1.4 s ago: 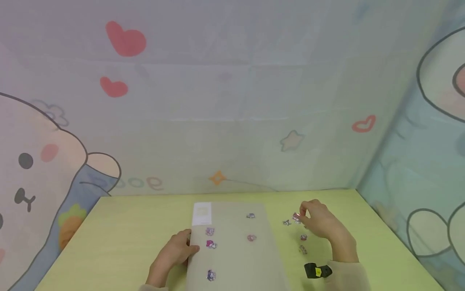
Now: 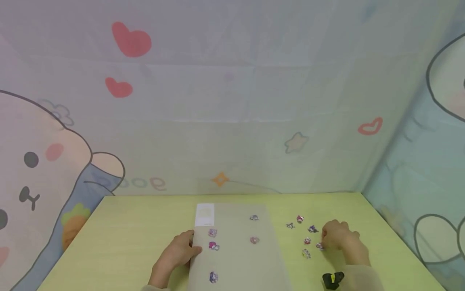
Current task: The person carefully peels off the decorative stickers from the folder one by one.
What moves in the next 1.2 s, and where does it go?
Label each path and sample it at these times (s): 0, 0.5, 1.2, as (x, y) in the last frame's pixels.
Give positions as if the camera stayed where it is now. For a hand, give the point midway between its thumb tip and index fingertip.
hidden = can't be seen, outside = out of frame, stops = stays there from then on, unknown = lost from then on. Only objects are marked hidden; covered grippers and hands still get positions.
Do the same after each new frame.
right hand: (324, 235) (324, 229) (289, 214)

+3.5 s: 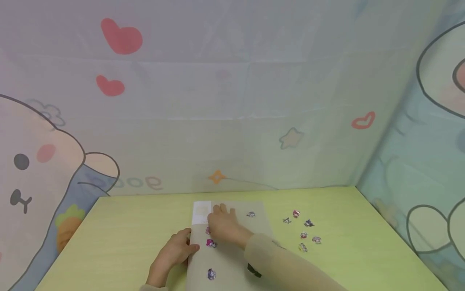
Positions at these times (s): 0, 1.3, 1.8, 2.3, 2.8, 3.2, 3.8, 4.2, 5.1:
pale lilac square sticker: (209, 230) (233, 222) (289, 221) (324, 225) (329, 227) stops
right hand: (222, 222) (243, 212) (293, 214) (328, 217) (329, 218) (325, 212) (264, 213) (230, 222) (218, 235)

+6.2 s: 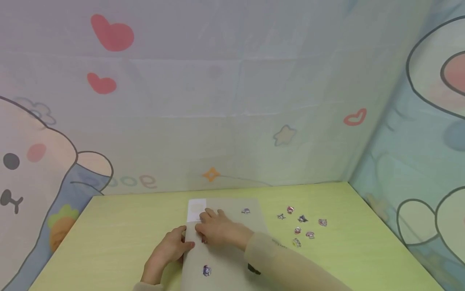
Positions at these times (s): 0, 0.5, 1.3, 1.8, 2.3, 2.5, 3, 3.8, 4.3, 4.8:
magenta and white cartoon sticker: (204, 240) (207, 240) (283, 221) (315, 211) stops
right hand: (211, 230) (215, 228) (285, 212) (315, 204) (316, 206) (318, 204) (303, 198) (248, 220) (250, 225) (250, 225)

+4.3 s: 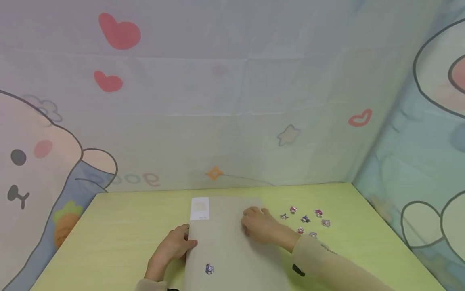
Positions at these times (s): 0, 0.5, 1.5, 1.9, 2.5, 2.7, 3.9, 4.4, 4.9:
round pink cartoon sticker: (247, 232) (247, 232) (251, 230) (268, 226) (312, 233) (322, 239) (327, 241) stops
right hand: (253, 225) (253, 224) (255, 221) (272, 219) (312, 225) (321, 230) (298, 217) (242, 229) (216, 251)

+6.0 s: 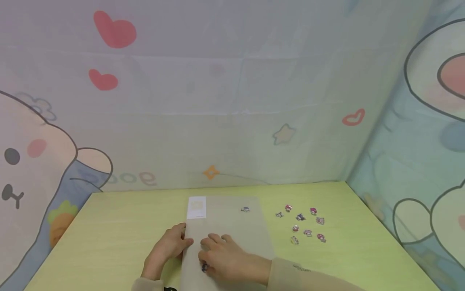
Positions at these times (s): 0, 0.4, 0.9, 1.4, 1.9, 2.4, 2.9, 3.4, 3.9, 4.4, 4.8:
dark purple cartoon sticker: (205, 267) (204, 269) (228, 256) (268, 236) (281, 228) stops
right hand: (214, 260) (213, 255) (237, 244) (273, 228) (285, 220) (286, 219) (286, 219) (287, 216) (277, 211) (254, 204) (249, 201)

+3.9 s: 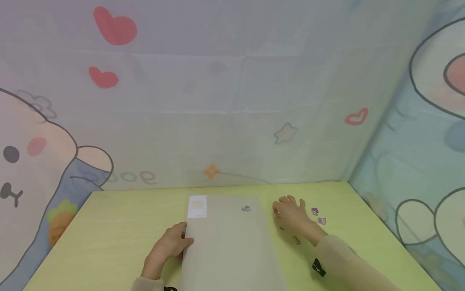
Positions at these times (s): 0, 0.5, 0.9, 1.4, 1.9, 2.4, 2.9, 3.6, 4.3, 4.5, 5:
small purple and white sticker: (246, 209) (246, 209) (245, 208) (243, 209) (244, 209) (244, 209) (247, 206) (284, 194) (301, 204) stops
right hand: (278, 210) (255, 203) (249, 200) (252, 204) (252, 204) (252, 203) (253, 199) (287, 190) (306, 199) (307, 200) (307, 196)

